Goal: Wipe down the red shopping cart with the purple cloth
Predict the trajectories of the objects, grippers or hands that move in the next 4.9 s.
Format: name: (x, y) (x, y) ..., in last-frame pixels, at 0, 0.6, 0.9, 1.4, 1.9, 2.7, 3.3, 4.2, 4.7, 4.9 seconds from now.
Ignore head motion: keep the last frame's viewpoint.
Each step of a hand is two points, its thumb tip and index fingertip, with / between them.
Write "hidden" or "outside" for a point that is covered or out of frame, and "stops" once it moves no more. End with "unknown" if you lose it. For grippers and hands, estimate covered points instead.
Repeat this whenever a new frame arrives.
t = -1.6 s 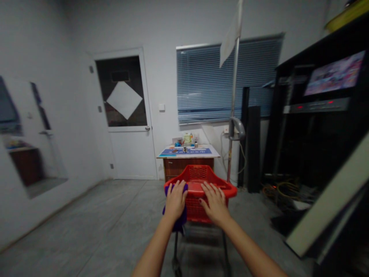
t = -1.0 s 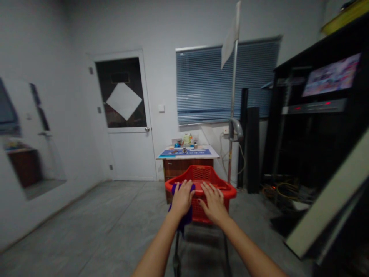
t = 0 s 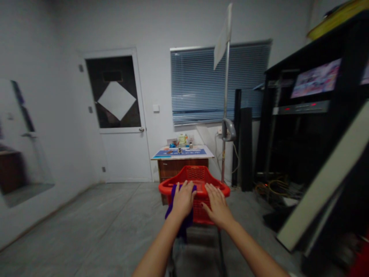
red shopping cart: (194, 194) (195, 193) (194, 193) (194, 194) (194, 194) (194, 195) (189, 196) (186, 196) stops
purple cloth: (182, 210) (187, 208) (183, 210) (185, 207) (185, 208) (186, 210) (179, 210) (180, 210) (183, 215) (174, 211)
left hand: (194, 191)/(195, 183) (199, 190)/(201, 183) (194, 186)/(195, 182) (192, 183)/(190, 178) (198, 195)/(198, 184) (195, 195)/(197, 186) (186, 195)/(188, 185) (186, 196)/(189, 186) (189, 201)/(192, 190) (180, 196)/(183, 187)
right hand: (202, 202)/(205, 185) (201, 203)/(204, 184) (200, 205)/(204, 185) (201, 205)/(203, 186) (207, 203)/(206, 188) (206, 204)/(206, 187) (206, 203)/(208, 187) (201, 206)/(201, 191) (198, 209)/(203, 190) (196, 209)/(201, 190)

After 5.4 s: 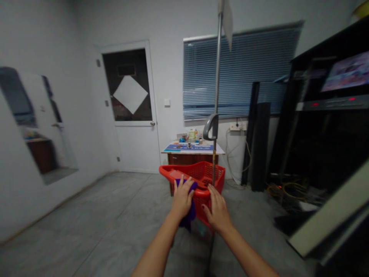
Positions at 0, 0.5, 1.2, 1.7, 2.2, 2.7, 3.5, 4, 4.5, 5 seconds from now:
red shopping cart: (197, 192) (199, 189) (201, 189) (200, 188) (204, 191) (210, 193) (214, 195) (214, 195) (213, 197) (210, 199)
purple cloth: (186, 204) (182, 209) (183, 207) (184, 206) (173, 203) (173, 202) (171, 196) (172, 190) (183, 193) (178, 201)
left hand: (191, 190)/(194, 181) (187, 191)/(191, 182) (189, 191)/(192, 182) (190, 192)/(192, 183) (177, 185)/(181, 179) (179, 190)/(184, 182) (181, 191)/(184, 182) (176, 194)/(183, 183) (189, 198)/(199, 190) (189, 197)/(195, 188)
right hand: (203, 203)/(209, 186) (194, 207)/(200, 187) (195, 206)/(202, 187) (207, 195)/(209, 183) (197, 196)/(199, 186) (192, 199)/(196, 185) (190, 199)/(193, 186) (202, 197)/(204, 187) (203, 198)/(202, 187) (205, 202)/(206, 192)

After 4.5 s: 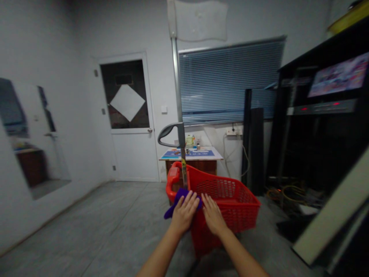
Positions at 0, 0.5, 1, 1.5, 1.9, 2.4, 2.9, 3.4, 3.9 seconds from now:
purple cloth: (182, 202) (177, 211) (176, 212) (178, 213) (175, 211) (174, 211) (180, 216) stops
left hand: (189, 207)/(198, 199) (188, 206)/(194, 196) (190, 205)/(193, 196) (190, 207)/(194, 198) (186, 206)/(191, 197) (185, 204)/(190, 196) (193, 206)/(196, 198) stops
right hand: (202, 207)/(201, 195) (205, 211)/(206, 200) (202, 211)/(203, 201) (200, 212)/(203, 201) (200, 212)/(203, 201) (204, 213)/(209, 202) (207, 214)/(211, 202) (205, 215)/(208, 203) (212, 216)/(214, 205)

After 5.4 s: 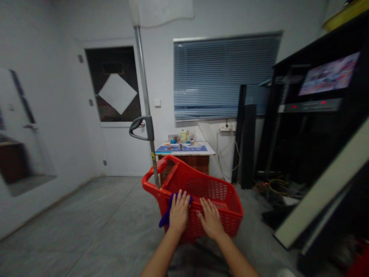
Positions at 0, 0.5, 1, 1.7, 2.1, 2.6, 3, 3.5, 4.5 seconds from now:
purple cloth: (175, 210) (178, 210) (178, 209) (186, 213) (184, 215) (186, 217) (188, 217) (191, 219) (193, 219)
left hand: (186, 204)/(190, 195) (190, 204)/(192, 196) (190, 204)/(192, 196) (194, 208)/(199, 199) (188, 205)/(193, 198) (190, 206)/(196, 198) (194, 208)/(199, 200) (199, 209)/(202, 202) (200, 209)/(203, 201)
right hand: (198, 211)/(201, 199) (205, 215)/(207, 203) (202, 215)/(205, 202) (201, 215)/(204, 203) (205, 218)/(207, 205) (203, 219)/(206, 204) (203, 217)/(205, 205) (206, 220)/(210, 206) (207, 218)/(209, 206)

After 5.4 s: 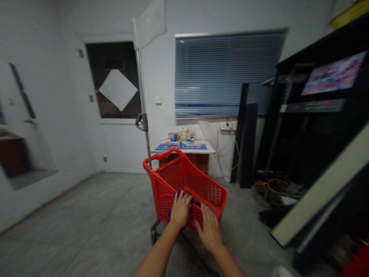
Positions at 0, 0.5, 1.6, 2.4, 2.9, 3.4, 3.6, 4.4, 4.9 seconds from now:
purple cloth: (180, 206) (180, 206) (188, 216) (183, 210) (183, 213) (179, 214) (181, 216) (167, 218) (169, 217)
left hand: (190, 203)/(192, 197) (188, 202)/(191, 195) (194, 209)/(198, 202) (189, 206)/(192, 199) (189, 212)/(193, 204) (185, 211)/(190, 204) (188, 215)/(192, 207) (174, 213)/(180, 206) (175, 215)/(181, 207)
right hand: (195, 219)/(200, 205) (200, 223)/(206, 208) (197, 224)/(202, 210) (204, 218)/(205, 207) (197, 222)/(198, 209) (192, 222)/(195, 209) (196, 219)/(197, 207) (191, 220)/(192, 208) (188, 218)/(191, 206)

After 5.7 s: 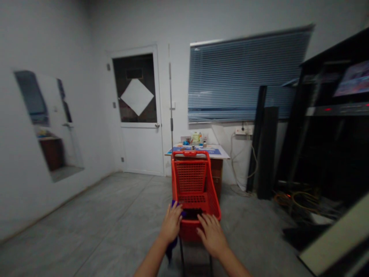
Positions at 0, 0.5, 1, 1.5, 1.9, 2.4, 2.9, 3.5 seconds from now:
purple cloth: (173, 225) (179, 223) (176, 223) (175, 224) (179, 222) (181, 223) (178, 222) (184, 227)
left hand: (178, 217)/(183, 208) (184, 217)/(187, 210) (183, 219)/(186, 210) (182, 217)/(186, 209) (187, 216)/(190, 209) (189, 217)/(192, 210) (185, 217)/(189, 209) (192, 219)/(195, 211)
right hand: (197, 228)/(198, 216) (198, 229)/(201, 212) (196, 227)/(199, 212) (193, 226)/(197, 214) (193, 232)/(199, 214) (191, 234)/(197, 216) unknown

